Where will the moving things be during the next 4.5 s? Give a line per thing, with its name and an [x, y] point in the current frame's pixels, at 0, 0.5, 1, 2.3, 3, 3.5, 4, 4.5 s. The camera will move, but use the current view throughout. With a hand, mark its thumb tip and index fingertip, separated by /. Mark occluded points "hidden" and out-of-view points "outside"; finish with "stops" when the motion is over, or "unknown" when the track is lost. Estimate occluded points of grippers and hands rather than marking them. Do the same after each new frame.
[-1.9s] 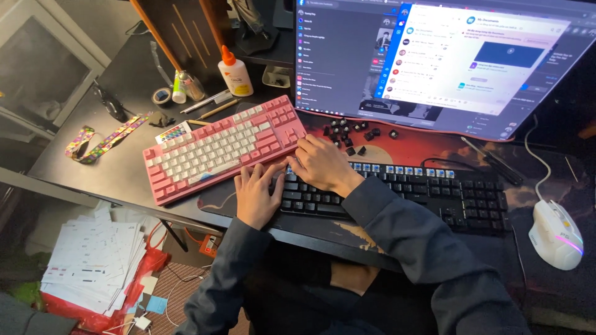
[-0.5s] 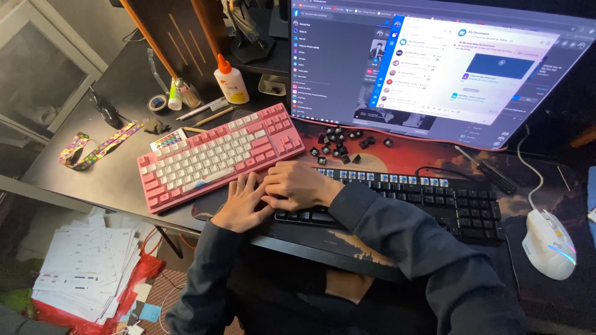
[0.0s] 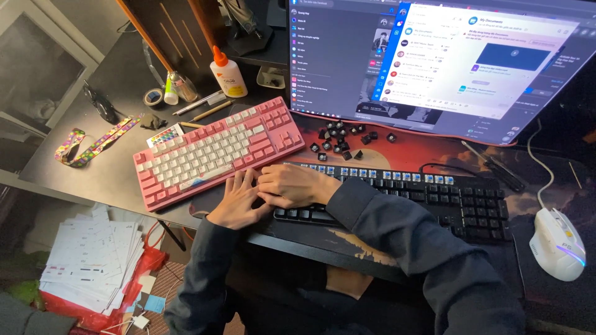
left hand: [273, 208]/[262, 200] [275, 207]/[267, 199] [276, 206]/[278, 172] [276, 203]/[278, 166] [275, 203]/[277, 166] [275, 204]/[277, 166] [275, 203]/[276, 168] [268, 196]/[270, 183]
right hand: [260, 198]/[271, 197] [259, 193]/[274, 192] [278, 162]/[286, 157] [278, 193]/[293, 192] [277, 190]/[289, 189] [278, 186]/[291, 185] [297, 193]/[297, 189] [290, 174]/[300, 172]

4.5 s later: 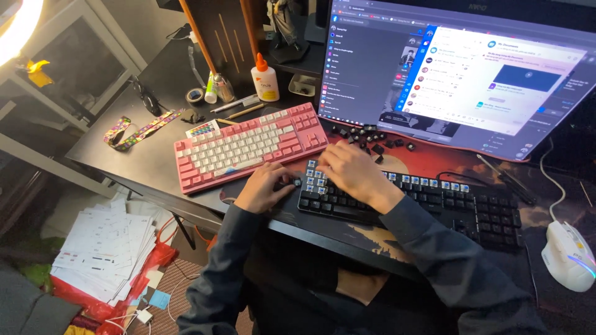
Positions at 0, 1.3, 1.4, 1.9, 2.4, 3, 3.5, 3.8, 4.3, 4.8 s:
left hand: [293, 188]/[295, 176] [304, 179]/[311, 157] stops
right hand: [317, 167]/[325, 166] [316, 179]/[327, 180] [316, 179]/[327, 180] [316, 172]/[327, 172] [318, 168]/[324, 169] [327, 175]/[330, 172] [330, 166]/[334, 162] [313, 175]/[326, 174] stops

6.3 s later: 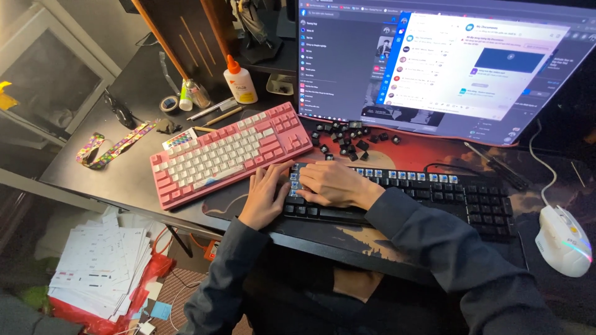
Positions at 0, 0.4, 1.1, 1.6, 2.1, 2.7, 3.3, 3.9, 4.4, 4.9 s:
right hand: [297, 192]/[313, 188] [298, 194]/[314, 189] [316, 182]/[327, 181] [305, 183]/[320, 182] [309, 180]/[321, 181] [324, 166]/[331, 163] [311, 175]/[325, 174] [324, 149]/[329, 137] [323, 167]/[336, 177] [322, 163]/[336, 177]

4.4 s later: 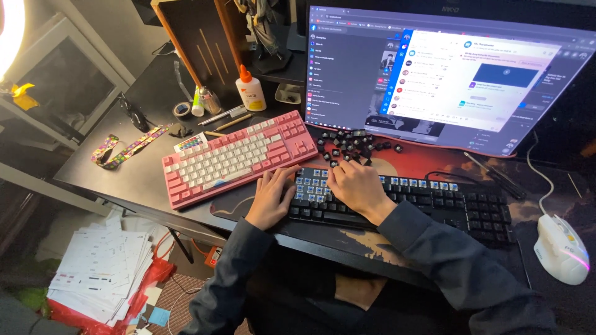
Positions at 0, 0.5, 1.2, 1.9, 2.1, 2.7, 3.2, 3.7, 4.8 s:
right hand: [329, 171]/[341, 181] [328, 167]/[341, 181] [334, 160]/[342, 173] [344, 173]/[354, 179] [349, 174]/[359, 181] [352, 169]/[362, 183] [352, 158]/[362, 169] [364, 169]/[380, 182] [368, 162]/[383, 176]

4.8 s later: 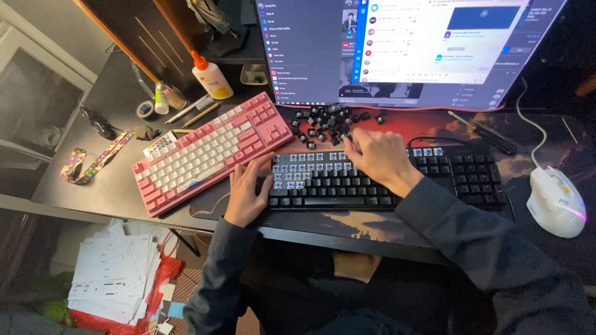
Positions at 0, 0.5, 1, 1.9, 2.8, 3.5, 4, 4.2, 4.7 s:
left hand: [271, 181]/[273, 155] [303, 192]/[293, 150] [358, 218]/[360, 148] [356, 221]/[356, 147] [374, 214]/[373, 147] [366, 217]/[370, 151] [357, 219]/[362, 152] stops
right hand: [344, 139]/[362, 152] [360, 144]/[378, 157] [365, 146]/[377, 160] [351, 108]/[359, 113] [385, 147]/[396, 155] [353, 110]/[365, 90] [398, 151]/[411, 162] [398, 149]/[412, 162] [397, 145]/[408, 158]

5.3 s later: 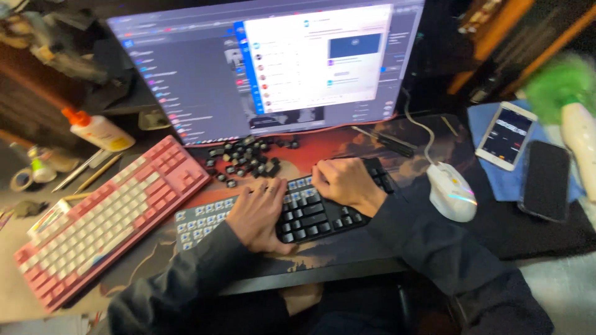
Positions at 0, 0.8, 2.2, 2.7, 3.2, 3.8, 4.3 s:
left hand: [291, 250]/[285, 178] [291, 250]/[283, 181] [294, 251]/[285, 182] [298, 248]/[283, 180] [298, 249]/[281, 179] [328, 207]/[319, 184] [322, 212]/[319, 190]
right hand: [316, 168]/[326, 179] [303, 177]/[313, 173] [327, 203]/[334, 192] [320, 192]/[322, 181] [405, 169]/[404, 180] [432, 188]/[448, 166] [438, 187]/[438, 168]

